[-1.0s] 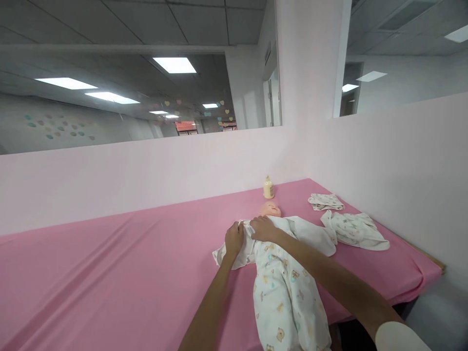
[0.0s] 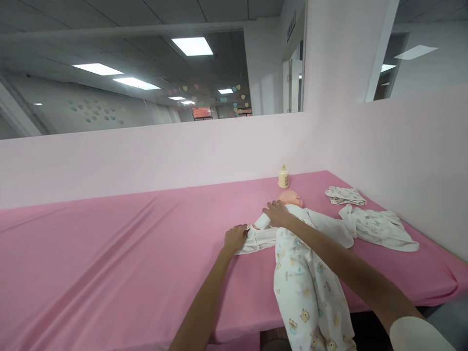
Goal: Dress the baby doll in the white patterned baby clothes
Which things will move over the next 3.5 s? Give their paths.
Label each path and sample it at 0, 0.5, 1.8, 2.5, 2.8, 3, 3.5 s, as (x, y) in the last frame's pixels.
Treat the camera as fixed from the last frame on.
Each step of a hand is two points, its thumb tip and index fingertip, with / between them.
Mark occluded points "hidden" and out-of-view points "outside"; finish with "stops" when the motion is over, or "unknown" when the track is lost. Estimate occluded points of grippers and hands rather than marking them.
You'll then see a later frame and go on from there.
white patterned baby shirt: (262, 238) (262, 239) (323, 229) (331, 231) (324, 235) stops
left hand: (244, 232)/(246, 234) (241, 230)/(243, 231) (312, 220)/(313, 217) (314, 222)/(315, 217) (320, 223)/(323, 221) (320, 221)/(322, 220) (329, 228)/(324, 221)
right hand: (269, 222)/(263, 214) (260, 224)/(258, 222) (349, 223)/(347, 226) (345, 211)/(347, 211) (328, 223)/(329, 221) (327, 221)/(332, 221) (336, 224)/(337, 223)

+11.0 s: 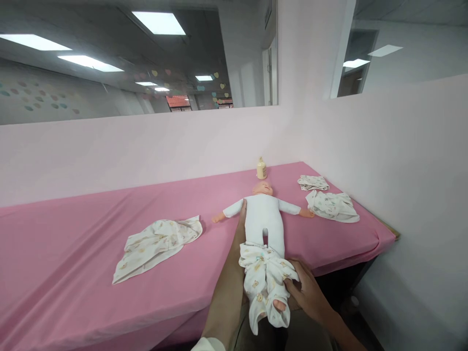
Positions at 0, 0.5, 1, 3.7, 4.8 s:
white patterned baby pants: (266, 281) (267, 283) (270, 285) (277, 344) (252, 247)
right hand: (288, 278)/(283, 263) (288, 280)/(282, 266) (280, 309)/(286, 263) (290, 346)/(293, 330) (289, 201)/(291, 195)

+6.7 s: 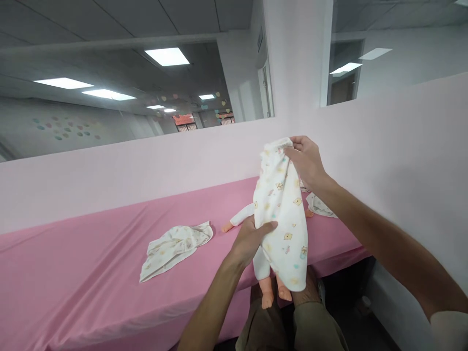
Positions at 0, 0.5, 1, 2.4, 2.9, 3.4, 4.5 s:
white patterned baby pants: (282, 214) (252, 238) (250, 267) (222, 213) (209, 212) (201, 211) (201, 211)
left hand: (279, 222)/(279, 216) (244, 228)/(251, 219) (248, 253)/(252, 242) (221, 214)/(222, 214) unknown
right hand: (285, 150)/(286, 142) (268, 224)/(266, 229) (253, 282)/(251, 238) (277, 234)/(272, 232) (300, 234)/(289, 237) (307, 242)/(295, 244) (326, 217)/(327, 208)

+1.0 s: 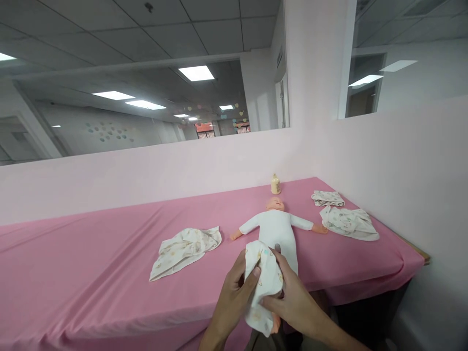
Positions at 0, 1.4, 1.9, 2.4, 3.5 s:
white patterned baby pants: (262, 283) (234, 220) (221, 217) (213, 215) (213, 215)
left hand: (259, 266)/(263, 254) (233, 220)/(234, 220) unknown
right hand: (262, 299)/(262, 250) (290, 248)/(283, 245) (314, 252)/(302, 253) (321, 261)/(307, 262) (343, 235)/(344, 225)

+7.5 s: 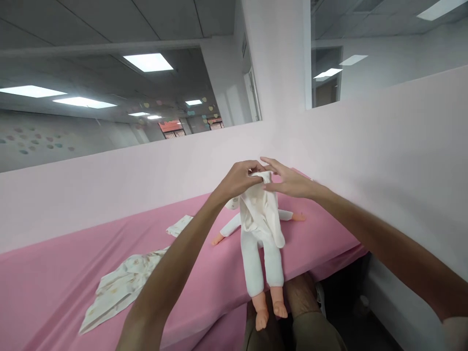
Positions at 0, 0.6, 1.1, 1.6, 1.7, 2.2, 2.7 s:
white baby shirt with plain lining: (260, 207) (251, 216) (251, 217) (243, 251) (242, 251) (240, 287) (208, 298)
left hand: (261, 179)/(265, 178) (246, 180)/(244, 183) (236, 186)/(232, 190) (200, 220)/(193, 229) (197, 218)/(190, 228) (153, 283)/(140, 299) (165, 246)/(157, 259)
right hand: (265, 187)/(259, 162) (277, 178)/(268, 176) (278, 177)/(278, 181) (286, 196)/(288, 201) (287, 195)/(288, 199) (299, 231)/(304, 237) (250, 217)/(250, 218)

